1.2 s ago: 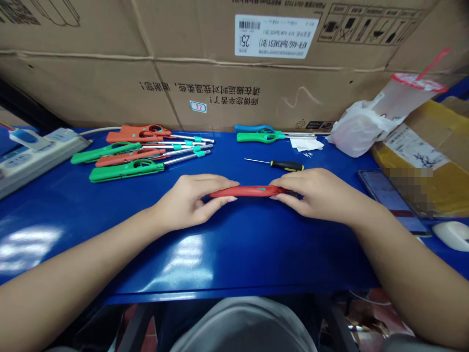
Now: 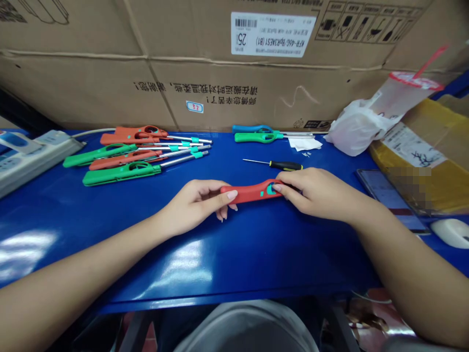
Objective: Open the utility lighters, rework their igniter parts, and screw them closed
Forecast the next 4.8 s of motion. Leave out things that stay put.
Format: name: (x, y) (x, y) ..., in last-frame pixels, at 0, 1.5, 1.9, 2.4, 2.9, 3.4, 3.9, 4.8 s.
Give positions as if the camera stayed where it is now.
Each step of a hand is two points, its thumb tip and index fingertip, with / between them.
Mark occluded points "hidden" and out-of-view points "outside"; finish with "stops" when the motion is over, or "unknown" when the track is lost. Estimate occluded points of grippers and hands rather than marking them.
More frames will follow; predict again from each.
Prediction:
red utility lighter: (258, 192) (266, 209) (264, 207) (261, 203) (261, 202) (261, 202) (264, 208) (268, 214)
black and yellow screwdriver: (276, 164) (276, 164) (278, 165) (359, 104) (351, 119) (346, 121) (354, 121) (271, 156)
left hand: (242, 193)/(237, 209) (243, 213)/(241, 212) (241, 212)/(245, 202) (236, 210)/(242, 198) (237, 211)/(242, 197) (237, 210)/(244, 199) (239, 217)/(246, 205) (245, 207)/(246, 199)
right hand: (275, 187)/(285, 196) (266, 180)/(266, 180) (285, 172)/(278, 166) (381, 94)/(376, 106) (343, 113)/(351, 126) (337, 117)/(344, 126) (362, 99)/(356, 115) (284, 124)/(276, 143)

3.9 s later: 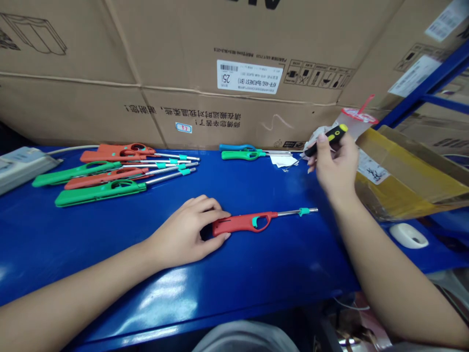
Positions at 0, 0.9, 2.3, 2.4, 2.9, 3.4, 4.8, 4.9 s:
black and yellow screwdriver: (317, 147) (250, 177) (261, 172) (262, 172) (258, 178) (254, 181) (236, 204) (227, 209)
small silver screw: hidden hidden (229, 206) (230, 209) (228, 216) (224, 216) (220, 232) (219, 233)
left hand: (225, 233)/(233, 221) (231, 223)/(232, 215) (222, 206)/(220, 210) (219, 203)/(213, 211) (219, 207)/(222, 203) (226, 220)/(231, 217) (229, 245)/(234, 225) (230, 244)/(234, 229)
right hand: (320, 131)/(319, 141) (261, 150)/(257, 164) (273, 147)/(269, 158) (273, 147)/(269, 159) (266, 151)/(264, 163) (266, 152)/(261, 164) (243, 189)/(245, 186) (235, 208)/(238, 194)

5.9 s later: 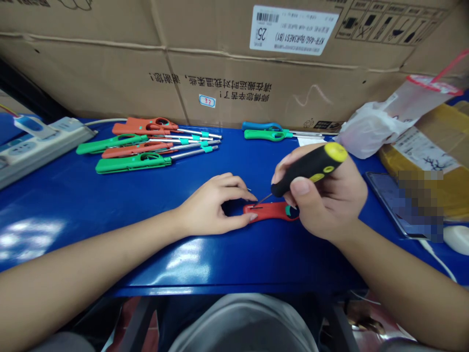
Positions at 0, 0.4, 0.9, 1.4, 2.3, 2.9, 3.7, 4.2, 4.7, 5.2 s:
black and yellow screwdriver: (289, 180) (300, 174) (303, 173) (307, 172) (304, 175) (284, 181) (277, 182) stops
left hand: (254, 215)/(258, 204) (254, 209)/(256, 202) (253, 205)/(256, 204) (254, 204)/(258, 204) (253, 207)/(258, 208) (254, 225)/(258, 208) stops
right hand: (288, 181)/(283, 166) (307, 170)/(300, 159) (311, 171)/(305, 154) (322, 172)/(312, 153) (314, 176)/(304, 158) (280, 185)/(281, 170) (268, 193)/(269, 174) (266, 191)/(269, 173) (259, 198)/(267, 147) (270, 194)/(263, 152)

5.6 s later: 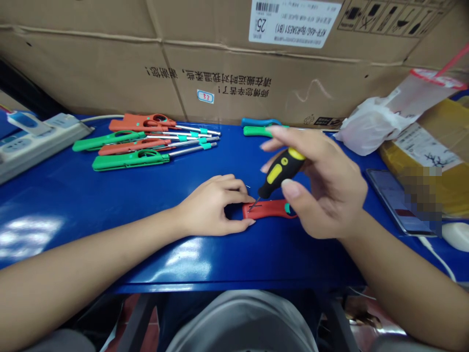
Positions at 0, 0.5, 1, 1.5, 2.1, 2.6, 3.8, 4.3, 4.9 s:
black and yellow screwdriver: (273, 178) (274, 176) (273, 176) (272, 177) (273, 179) (275, 178) (262, 174) (267, 180) (275, 179)
right hand: (277, 185)/(268, 141) (268, 191)/(270, 128) (275, 187)/(269, 136) (283, 182)/(269, 140) (279, 187)/(263, 130) (267, 193)/(265, 151) (273, 185)/(248, 165) (273, 188)/(257, 147) (267, 193)/(261, 151)

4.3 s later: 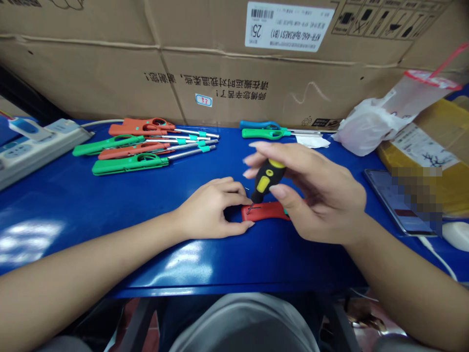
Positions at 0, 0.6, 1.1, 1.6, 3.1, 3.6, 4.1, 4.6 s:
red utility lighter: (273, 210) (269, 212) (274, 210) (270, 211) (271, 213) (252, 211) (257, 213) (242, 182)
black and yellow screwdriver: (263, 183) (271, 182) (268, 182) (268, 182) hidden (282, 153) (278, 160) (276, 158)
left hand: (252, 222)/(254, 211) (252, 222)/(254, 211) (252, 222)/(254, 211) (251, 221)/(252, 212) (248, 221)/(248, 212) (228, 220)/(227, 206) (224, 210)/(232, 209) (234, 195)/(213, 197)
right hand: (269, 191)/(251, 151) (264, 196)/(256, 154) (273, 193)/(252, 155) (266, 194)/(253, 156) (273, 191)/(275, 159) (288, 154)/(285, 142) (281, 168)/(274, 162) (311, 179)/(307, 183)

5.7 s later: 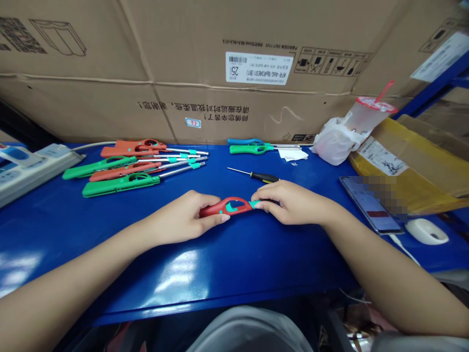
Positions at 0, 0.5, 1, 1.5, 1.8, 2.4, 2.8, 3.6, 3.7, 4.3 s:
red utility lighter: (233, 205) (233, 207) (231, 203) (236, 193) (239, 160) (258, 155) stops
green utility lighter: (133, 183) (133, 183) (133, 183) (133, 183) (133, 183) (133, 183) (133, 183) (141, 192) (140, 190) (181, 220)
left hand: (230, 218)/(206, 221) (227, 218)/(205, 221) (228, 216)/(209, 221) (227, 200)/(221, 206) (230, 166)/(229, 164) (251, 157)/(248, 152) (192, 177)/(194, 163) (154, 194)/(156, 189) (155, 193)/(157, 187) (187, 223)/(190, 218)
right hand: (256, 205)/(251, 211) (255, 209)/(256, 216) (252, 206)/(249, 209) (256, 193)/(253, 194) (261, 178)/(252, 172) (258, 186)/(251, 177) (249, 196)/(242, 188) (258, 185)/(255, 190) (259, 184)/(255, 189) (270, 183)/(263, 186)

